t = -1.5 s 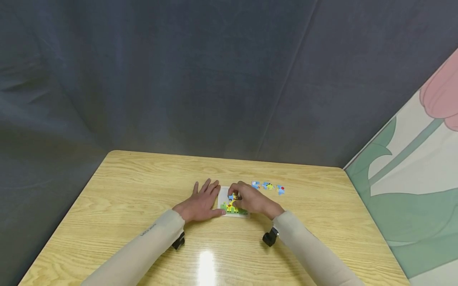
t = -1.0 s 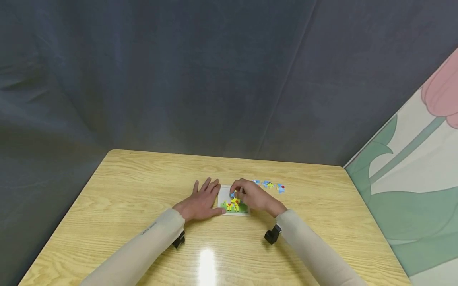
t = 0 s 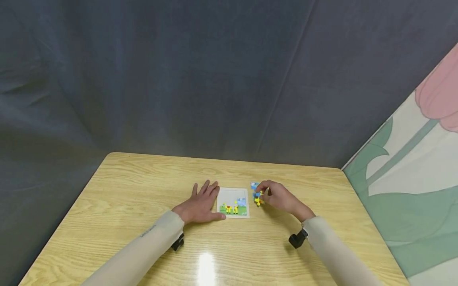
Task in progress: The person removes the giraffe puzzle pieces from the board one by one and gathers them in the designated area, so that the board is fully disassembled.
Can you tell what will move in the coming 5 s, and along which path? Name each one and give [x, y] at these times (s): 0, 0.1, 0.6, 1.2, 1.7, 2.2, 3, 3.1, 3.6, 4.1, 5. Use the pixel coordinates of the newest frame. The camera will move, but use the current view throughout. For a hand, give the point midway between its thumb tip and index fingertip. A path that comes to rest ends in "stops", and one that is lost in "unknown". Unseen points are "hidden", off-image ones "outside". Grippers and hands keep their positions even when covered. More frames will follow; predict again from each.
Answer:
yellow and blue giraffe body puzzle piece: [258, 199] [261, 200] [270, 201] [269, 200] [268, 199] [268, 199] hidden hidden hidden hidden hidden
right hand: [263, 195] [266, 196] [275, 197] [274, 197] [273, 195] [272, 195] [268, 194] [265, 194] [251, 199] [250, 203] [249, 204]

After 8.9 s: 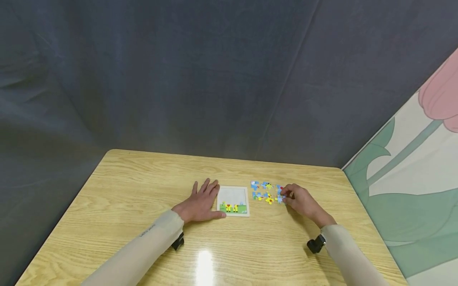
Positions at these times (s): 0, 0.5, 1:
right hand: [288, 198] [285, 195] [262, 194]

